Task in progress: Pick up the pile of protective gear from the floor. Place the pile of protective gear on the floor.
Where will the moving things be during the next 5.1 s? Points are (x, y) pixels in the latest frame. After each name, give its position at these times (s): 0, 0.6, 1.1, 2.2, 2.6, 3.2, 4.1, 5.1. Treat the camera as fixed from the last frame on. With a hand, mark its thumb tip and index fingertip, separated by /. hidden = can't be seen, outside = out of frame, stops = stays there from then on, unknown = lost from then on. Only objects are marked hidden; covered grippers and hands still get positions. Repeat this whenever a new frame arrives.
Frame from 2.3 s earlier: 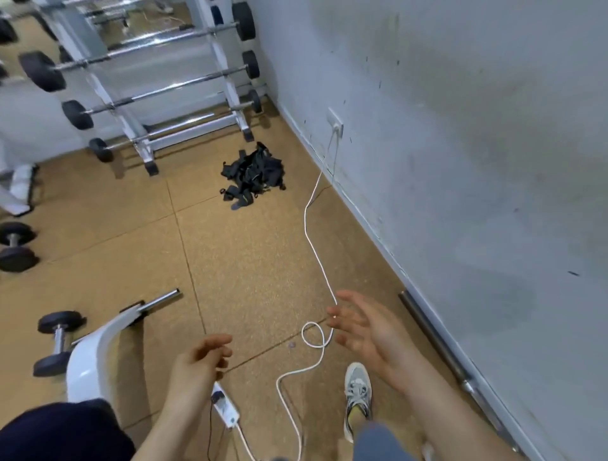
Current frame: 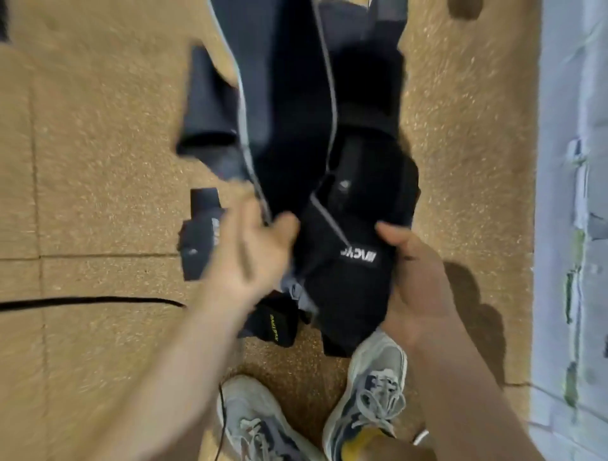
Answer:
pile of black protective gear: (313, 181) (351, 260) (312, 245) hidden hidden hidden hidden outside
left hand: (285, 207)/(284, 211) (281, 278)/(272, 240) (289, 298)/(284, 283) unknown
right hand: (361, 224)/(331, 222) (395, 271)/(405, 256) (322, 263)/(343, 229) unknown

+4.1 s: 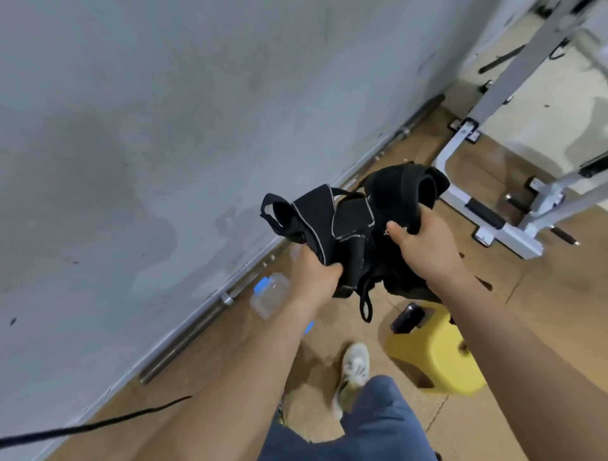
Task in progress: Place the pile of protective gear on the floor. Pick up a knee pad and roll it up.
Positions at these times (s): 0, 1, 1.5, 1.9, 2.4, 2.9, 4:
pile of black protective gear: (361, 233) (365, 216) (360, 217) (348, 240) (347, 254) stops
black knee pad with white logo: (404, 204) (399, 163) (403, 144) (371, 191) hidden hidden hidden
left hand: (340, 262)/(339, 245) (383, 188)/(376, 180) (366, 186)/(365, 178) (338, 229)/(330, 219) (344, 226)/(337, 228) (362, 234)/(361, 236) (346, 270)/(338, 269)
right hand: (392, 215)/(393, 206) (390, 131)/(403, 149) (402, 121)/(409, 134) (373, 182)/(371, 190) (340, 219)/(341, 221) (388, 205)/(391, 206) (346, 257)/(339, 254)

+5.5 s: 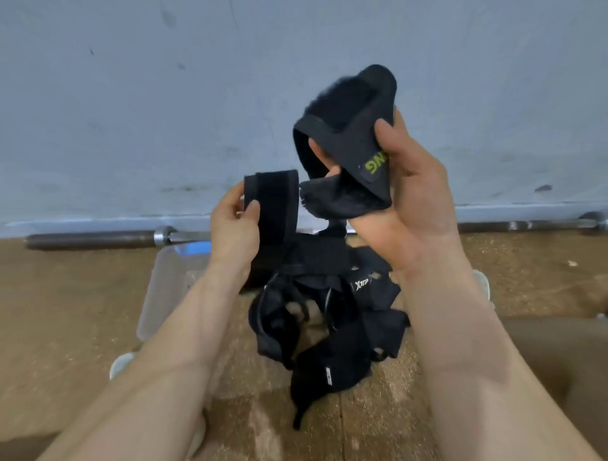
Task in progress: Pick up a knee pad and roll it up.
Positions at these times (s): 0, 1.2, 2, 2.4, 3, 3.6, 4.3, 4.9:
black knee wrap with grey edging: hidden hidden hidden hidden (306, 187) (275, 200) (279, 155) (309, 264)
black wrist wrap with yellow lettering: (350, 143) (313, 317) (302, 333) (307, 340) (327, 298) (398, 141) (394, 226) (400, 277)
left hand: (254, 203)/(259, 182) (280, 392)/(295, 323) (275, 294)/(295, 310) (316, 295)/(304, 306) (280, 152)/(290, 158) (245, 141)/(269, 117) (210, 85)/(224, 52) (275, 238)/(284, 232)
right hand: (363, 127)/(350, 98) (328, 236)/(349, 214) (304, 346)/(313, 325) (316, 350)/(316, 323) (364, 296)/(362, 273) outside (410, 166)/(376, 153) (334, 247)/(330, 251)

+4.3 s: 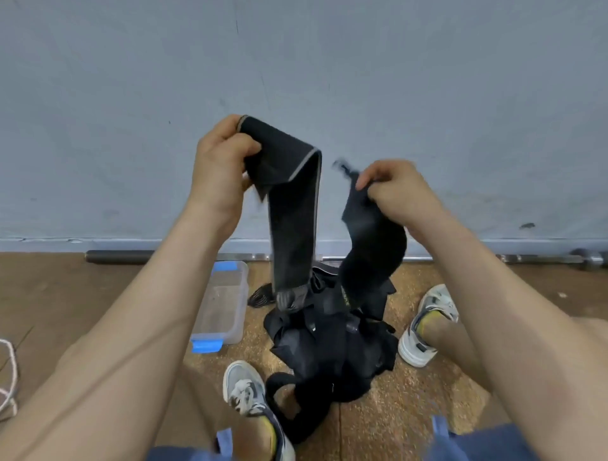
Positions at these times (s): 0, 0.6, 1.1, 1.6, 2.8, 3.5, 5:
black knee wrap with grey edging: (290, 195) (314, 278) (328, 308) (310, 221) (188, 238) (224, 227) (239, 238)
black knee wrap with grey edging: (263, 296) (263, 296) (263, 296) hidden hidden (296, 187) (289, 192)
black wrist wrap with yellow lettering: (371, 242) (386, 292) (394, 318) stops
left hand: (260, 161)/(268, 147) (288, 257)/(296, 252) (319, 276)/(319, 270) (314, 235)/(333, 195) (218, 192)/(192, 161) (250, 151)/(255, 151) (235, 166)/(247, 169)
right hand: (378, 202)/(355, 193) (335, 265)/(332, 268) (352, 294)/(350, 272) (322, 200)/(300, 228) (253, 242)/(231, 226) (293, 178)/(281, 130) (282, 174)/(265, 162)

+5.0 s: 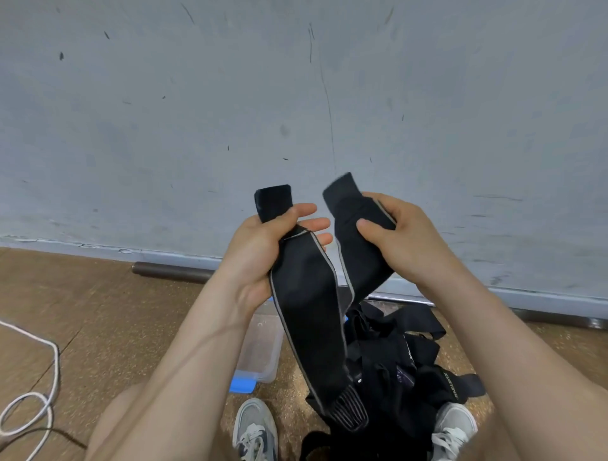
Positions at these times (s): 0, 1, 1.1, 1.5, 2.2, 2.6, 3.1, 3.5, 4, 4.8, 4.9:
black knee wrap with grey edging: (312, 309) (297, 303) (317, 289) (362, 273) (373, 250) (288, 260) (264, 276) (272, 279) (337, 286) (227, 261) (235, 272)
black knee wrap with grey edging: (361, 242) (327, 274) hidden hidden hidden (408, 335) (311, 247) (340, 342) (350, 306) (367, 248) (337, 234)
left hand: (305, 211)/(316, 214) (315, 184)/(305, 169) (333, 204)/(313, 177) (351, 312)/(330, 310) (332, 313)/(323, 284) (263, 227)/(266, 235) (271, 209)/(271, 228) (207, 176)/(224, 178) (312, 268)/(300, 262) (234, 209)/(235, 213) (250, 212)/(257, 216)
right hand: (356, 223)/(339, 208) (287, 265)/(297, 265) (320, 232)/(318, 252) (384, 210)/(370, 215) (393, 211)/(376, 212) (360, 255)/(383, 298) (283, 303)/(274, 266) (286, 306)/(289, 308) (347, 220)/(339, 234) (318, 271)/(322, 231) (279, 290)/(291, 238)

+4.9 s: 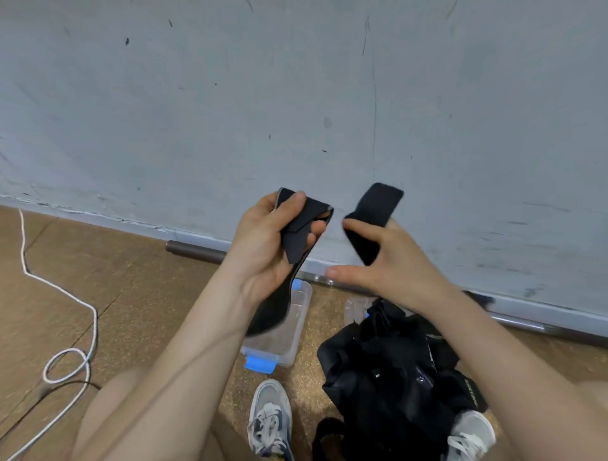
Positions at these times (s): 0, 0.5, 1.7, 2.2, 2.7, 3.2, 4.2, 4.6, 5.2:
black knee wrap with grey edging: (293, 247) (350, 225) (333, 227) (350, 220) (365, 196) (368, 201) (375, 219) (337, 197) (405, 236)
black knee wrap with grey edging: (373, 228) (313, 329) (400, 303) (384, 269) (379, 293) (372, 277) (387, 316) (366, 313) (417, 296)
left hand: (302, 195)/(308, 200) (335, 204)/(324, 179) (307, 188)/(336, 191) (347, 199)/(358, 195) (341, 205)/(352, 183) (362, 219)/(366, 198) (376, 227)/(374, 216) (365, 227)/(348, 189) (383, 215)/(391, 247)
right hand: (322, 272)/(334, 226) (357, 211)/(370, 247) (395, 228)/(386, 220) (383, 212)/(368, 226) (362, 228)/(354, 222) (367, 217)/(377, 211) (387, 213)/(385, 224) (356, 278)/(351, 238) (411, 216)/(396, 215)

